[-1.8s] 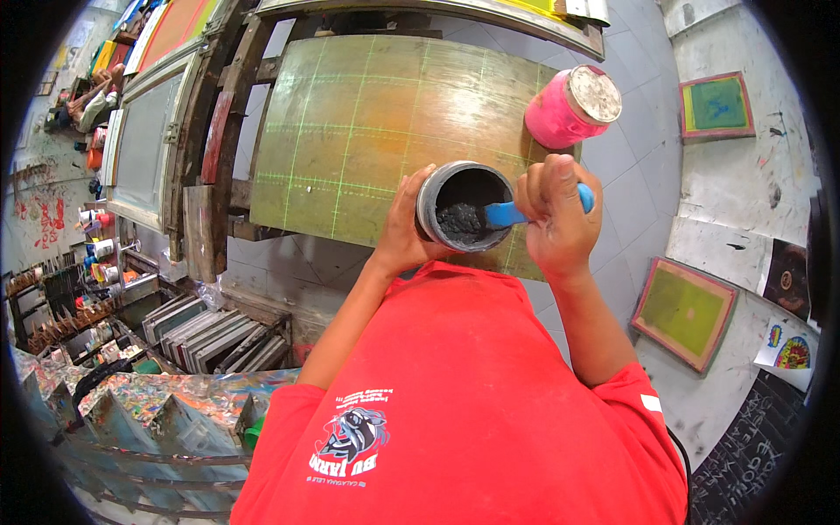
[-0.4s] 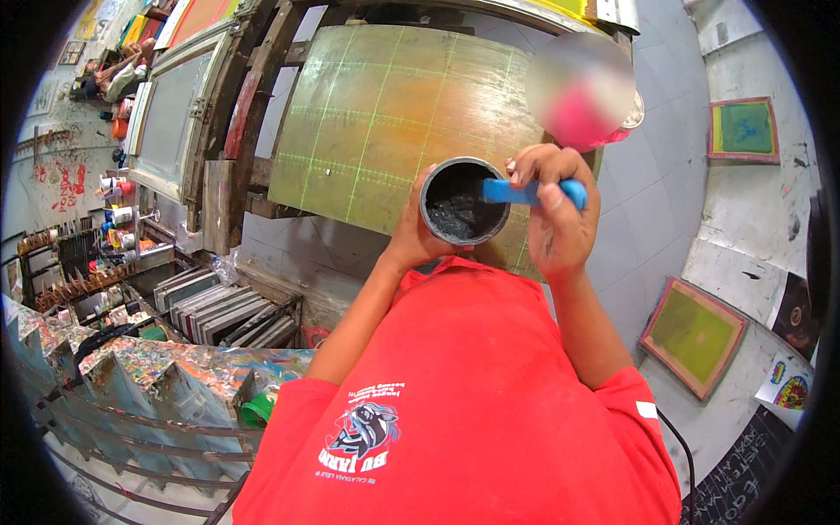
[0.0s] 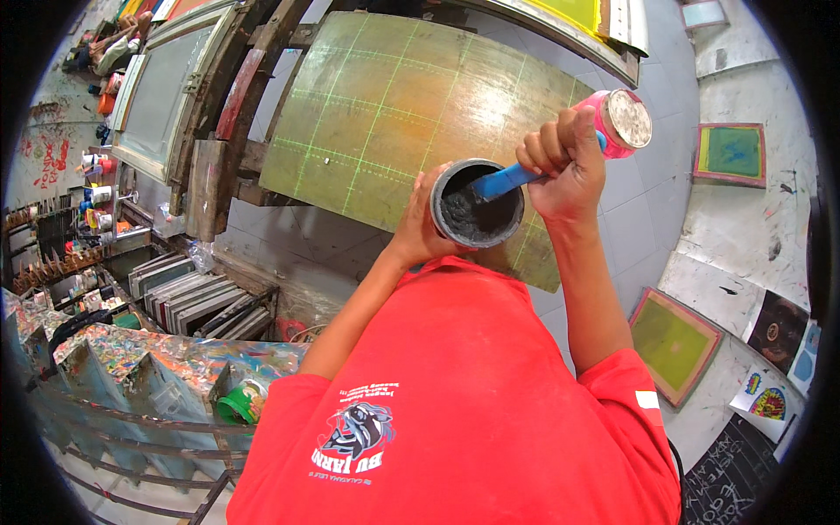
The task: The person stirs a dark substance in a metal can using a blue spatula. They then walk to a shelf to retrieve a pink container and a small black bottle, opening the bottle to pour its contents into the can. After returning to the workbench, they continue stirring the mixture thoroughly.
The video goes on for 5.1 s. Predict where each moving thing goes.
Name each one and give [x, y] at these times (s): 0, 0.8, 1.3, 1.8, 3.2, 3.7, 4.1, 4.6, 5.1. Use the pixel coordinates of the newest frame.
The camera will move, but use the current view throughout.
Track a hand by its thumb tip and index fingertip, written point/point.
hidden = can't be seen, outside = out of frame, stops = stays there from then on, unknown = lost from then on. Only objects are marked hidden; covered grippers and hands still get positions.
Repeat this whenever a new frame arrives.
gray can of dark ink: [476, 205] [473, 204] [470, 204] [470, 205] [462, 205] [465, 180] [458, 182] [474, 169] [460, 202]
blue spatula: [516, 176] [509, 197] [505, 209] [535, 178] [512, 214] [488, 222] [487, 225] [475, 202] [497, 148]
left hand: [475, 247]/[449, 167] [472, 246]/[450, 168] [469, 248]/[445, 171] [470, 247]/[443, 170] [471, 244]/[448, 170] [476, 242]/[458, 171] [469, 230]/[452, 176] [468, 240]/[448, 177] [474, 233]/[459, 179]
right hand: [594, 108]/[572, 153] [576, 136]/[546, 191] [575, 174]/[547, 213] [607, 127]/[580, 178] [550, 187]/[529, 211] [429, 217]/[470, 237] [433, 222]/[467, 231] [418, 167]/[441, 199] [458, 111]/[483, 154]

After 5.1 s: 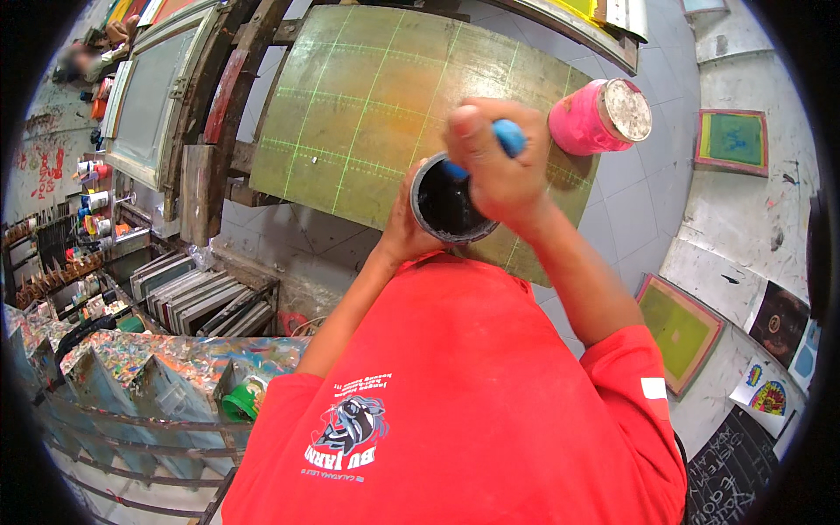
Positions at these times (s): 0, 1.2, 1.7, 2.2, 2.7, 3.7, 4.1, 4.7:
blue spatula: [483, 151] [524, 203] stops
small black bottle: hidden [328, 394] [328, 394] [331, 386] [328, 387] [385, 381] [398, 369] [368, 322]
small white bottle cap: hidden [310, 411] [310, 411] [315, 399] [310, 400] [413, 456] [474, 440] [598, 384]
left hand: [467, 230]/[451, 174] [400, 304]/[347, 290] [350, 377]/[355, 382] [332, 371]/[347, 374] [332, 370]/[340, 382] [405, 358]/[357, 344] [404, 368]/[355, 335] [369, 330]/[303, 284]
right hand: [438, 114]/[468, 157] [605, 168]/[563, 105] [629, 169]/[600, 137] [610, 287]/[610, 247] [507, 332]/[504, 312] [412, 365]/[405, 346] [463, 361]/[440, 363] [529, 295]/[522, 281]

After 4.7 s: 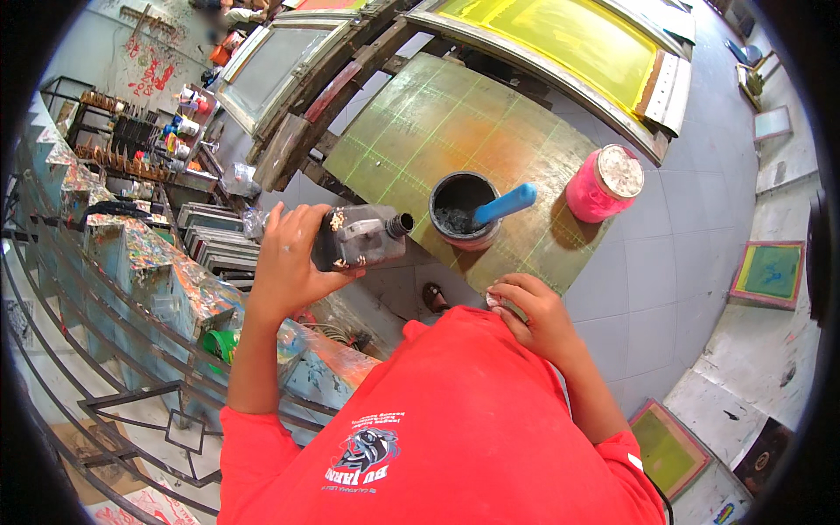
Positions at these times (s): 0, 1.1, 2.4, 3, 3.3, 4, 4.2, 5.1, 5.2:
small black bottle: [358, 238] [410, 189] [283, 356] [249, 412] [279, 388] [305, 375] stops
small white bottle cap: [493, 299] [561, 290] hidden [229, 414] [263, 377] [287, 372] [286, 378] hidden hidden
left hand: [358, 272]/[330, 209] [368, 223]/[371, 156] [347, 357]/[313, 322] [312, 390]/[284, 373] [312, 374]/[299, 377] [316, 365]/[320, 380] [315, 368]/[327, 382] [315, 371]/[327, 372] [318, 369]/[331, 367]
right hand: [500, 311]/[495, 292] [524, 308]/[521, 288] [331, 339]/[320, 328] [290, 374]/[272, 371] [312, 355]/[282, 336] [395, 357]/[387, 329] [396, 355]/[390, 327] [388, 325]/[378, 299] [405, 311]/[397, 286]

